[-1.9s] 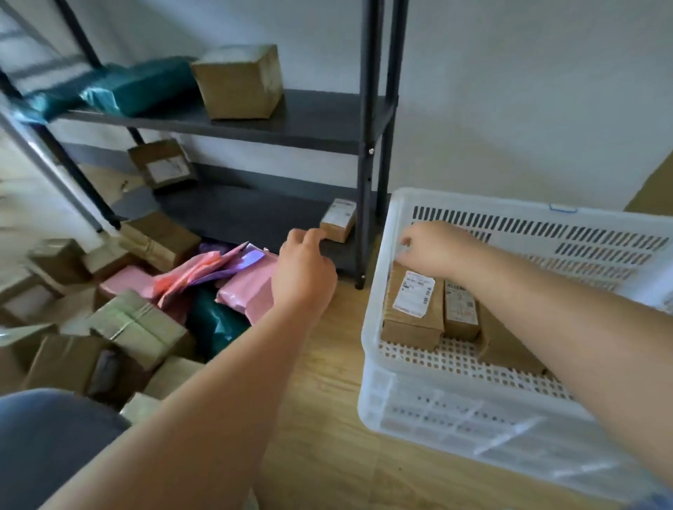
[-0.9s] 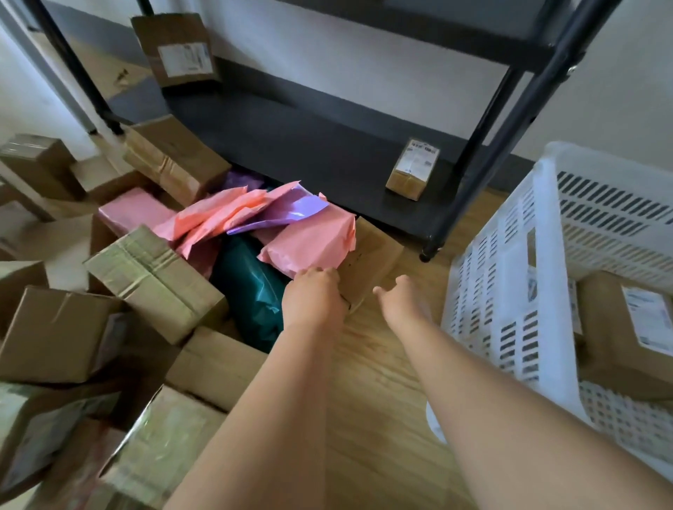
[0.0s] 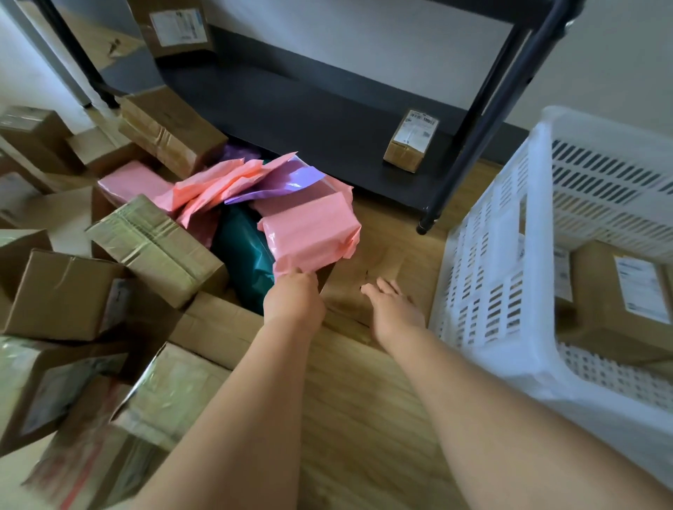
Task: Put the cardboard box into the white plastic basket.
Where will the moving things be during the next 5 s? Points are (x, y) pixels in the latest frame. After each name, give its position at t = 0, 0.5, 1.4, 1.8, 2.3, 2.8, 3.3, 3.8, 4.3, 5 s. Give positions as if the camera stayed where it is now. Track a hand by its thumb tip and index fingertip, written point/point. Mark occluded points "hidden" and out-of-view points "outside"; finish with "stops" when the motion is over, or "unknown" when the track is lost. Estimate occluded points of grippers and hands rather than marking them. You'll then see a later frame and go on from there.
cardboard box with yellow-marked label: (363, 279) (373, 304) (376, 413) (381, 412) (382, 441) (370, 423) (367, 419) (430, 292) outside (644, 330)
pink plastic-wrapped parcel: (310, 233) (331, 274) stops
left hand: (302, 298)/(311, 282) (329, 323)/(326, 310) (347, 404)/(321, 381) (350, 417)/(343, 414) (365, 393)/(343, 397) (343, 442)/(335, 428) (346, 405)/(333, 391) (375, 251)/(360, 230) outside (586, 322)/(558, 321)
right hand: (396, 317)/(362, 285) (385, 335)/(407, 332) (406, 411)/(417, 383) (388, 463)/(407, 412) (412, 388)/(415, 396) (393, 438)/(410, 406) (384, 429)/(395, 406) (453, 312)/(473, 274) outside (647, 355)/(624, 336)

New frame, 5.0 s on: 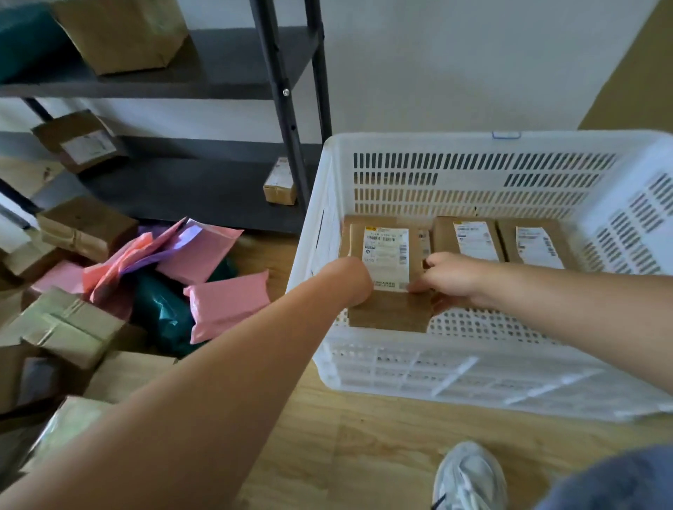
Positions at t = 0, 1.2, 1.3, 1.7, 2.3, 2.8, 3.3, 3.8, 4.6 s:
cardboard box with yellow-marked label: (389, 273) (368, 315) (368, 316) (368, 317) (359, 304) (359, 304) hidden hidden hidden
taped cardboard box with yellowish label: (65, 429) (65, 429) (65, 429) (65, 429) (65, 429) (65, 429) (65, 429) (75, 439) (190, 453)
right hand: (409, 291)/(403, 282) (389, 332)/(390, 335) (388, 325)/(387, 328) (394, 333)/(393, 323) (406, 258)/(399, 243) (273, 233)/(265, 208) (159, 336)/(160, 320) (104, 419)/(124, 384) (205, 406)/(233, 406)

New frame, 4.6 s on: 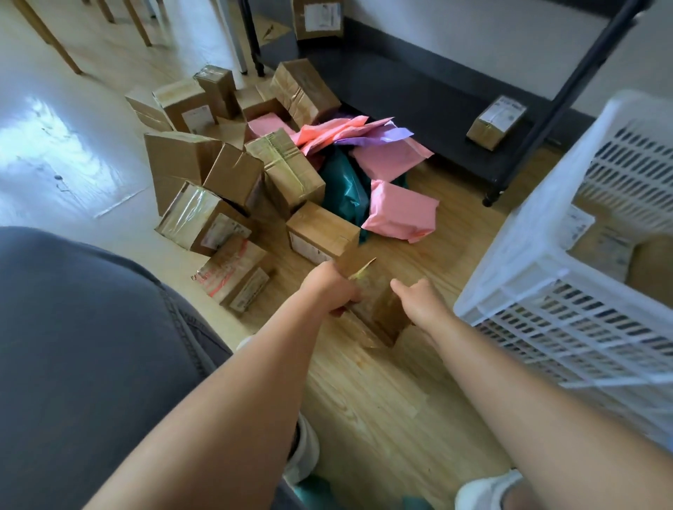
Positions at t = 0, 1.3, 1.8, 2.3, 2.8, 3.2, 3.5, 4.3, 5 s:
taped cardboard box with yellowish label: (373, 305) (406, 345) (402, 321) (383, 323) (384, 330) (391, 328) (394, 336) (388, 340) (414, 205)
left hand: (359, 297)/(351, 288) (373, 345)/(377, 349) (383, 315)/(385, 308) (358, 322)/(356, 316) (359, 327)/(347, 305) (377, 328)/(393, 288) (389, 341)/(399, 289) (376, 337)/(358, 340) (400, 188)/(370, 201)
right hand: (395, 278)/(405, 292) (436, 347)/(428, 354) (432, 326)/(430, 320) (394, 336)/(409, 312) (398, 355)/(422, 339) (420, 340)/(426, 305) (427, 343)/(423, 306) (397, 354)/(410, 344) (438, 216)/(455, 211)

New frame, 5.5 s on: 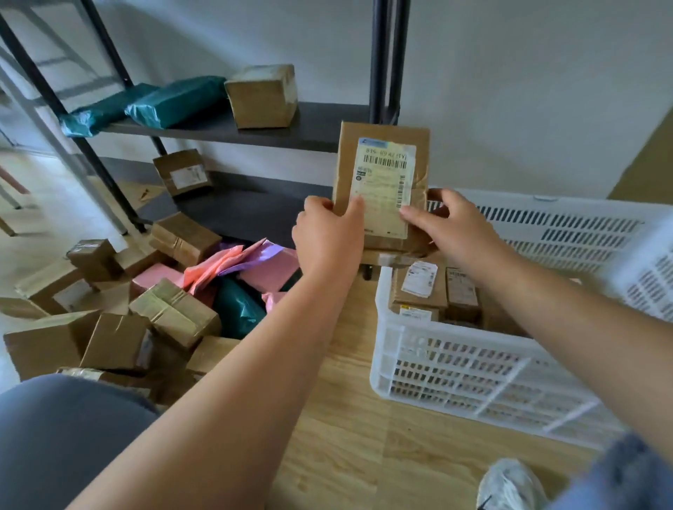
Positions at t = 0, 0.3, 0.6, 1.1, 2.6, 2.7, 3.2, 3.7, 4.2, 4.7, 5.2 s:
taped cardboard box with yellowish label: (381, 191) (468, 203) (499, 261) (498, 319) (491, 332) (488, 333) (480, 342) (473, 327) (473, 327) (473, 327) hidden
left hand: (359, 190)/(338, 201) (437, 209)/(424, 215) (472, 276)/(463, 278) (469, 327)/(467, 336) (460, 335)/(464, 342) (456, 339)/(455, 344) (457, 340)/(456, 343) (451, 293)/(443, 293) (346, 270)/(353, 242) (243, 370)/(234, 349) (226, 382)/(215, 380)
right hand: (403, 202)/(414, 193) (484, 215)/(491, 209) (515, 277)/(516, 273) (515, 340)/(508, 340) (503, 335)/(509, 350) (500, 338)/(504, 351) (492, 356)/(492, 353) (498, 299)/(491, 264) (426, 266)/(423, 230) (290, 345)/(296, 329) (265, 349)/(259, 329)

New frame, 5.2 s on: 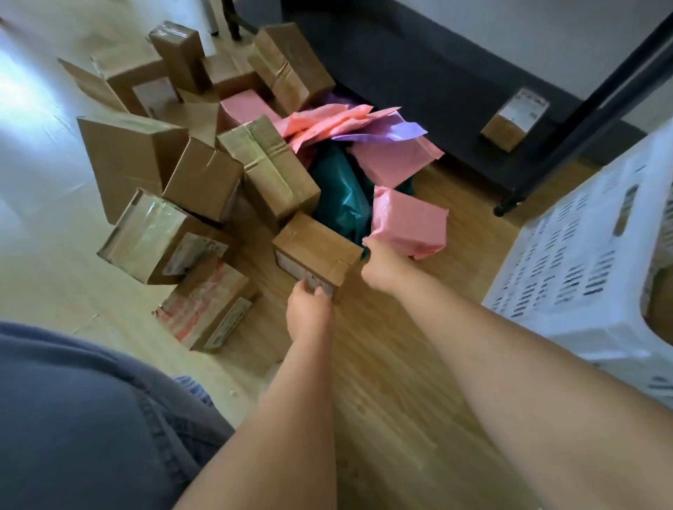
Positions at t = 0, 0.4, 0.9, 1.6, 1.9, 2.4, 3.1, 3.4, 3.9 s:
cardboard box with blue-marked white label: (317, 253) (314, 252) (366, 287) (421, 343) (421, 354) (416, 380) (417, 377) (422, 345) (595, 210)
left hand: (313, 284)/(298, 273) (319, 287)/(312, 279) (341, 317)/(356, 291) (377, 359)/(389, 335) (392, 366)/(399, 362) (391, 368)/(405, 323) (396, 380)/(383, 380) (413, 336)/(381, 338) (556, 192)/(496, 197)
right hand: (370, 265)/(364, 234) (362, 278)/(352, 246) (393, 334)/(391, 304) (425, 382)/(441, 369) (432, 383)/(453, 358) (455, 387)/(441, 338) (420, 400)/(427, 391) (428, 362)/(431, 343) (576, 247)/(584, 208)

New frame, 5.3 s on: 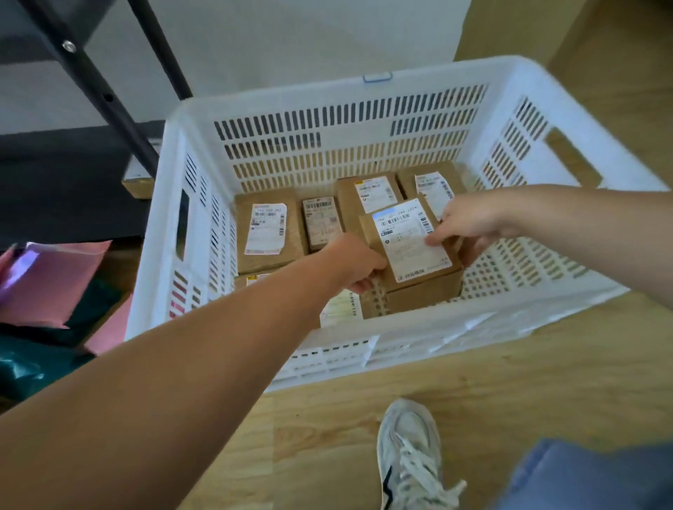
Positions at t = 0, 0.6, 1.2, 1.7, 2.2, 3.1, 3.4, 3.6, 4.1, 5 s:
cardboard box with blue-marked white label: (411, 250) (405, 281) (405, 283) (400, 284) hidden hidden hidden hidden hidden hidden
long cardboard box with crossed tape: outside outside outside outside outside outside outside outside outside (136, 419)
left hand: (380, 266)/(378, 272) (388, 292)/(388, 287) (370, 276)/(368, 278) (309, 223)/(311, 201) outside outside outside outside outside outside
right hand: (429, 247)/(438, 251) (424, 287)/(421, 280) (417, 275)/(420, 271) (376, 211)/(373, 183) (54, 250)/(65, 206) outside outside outside outside (142, 480)/(137, 460)

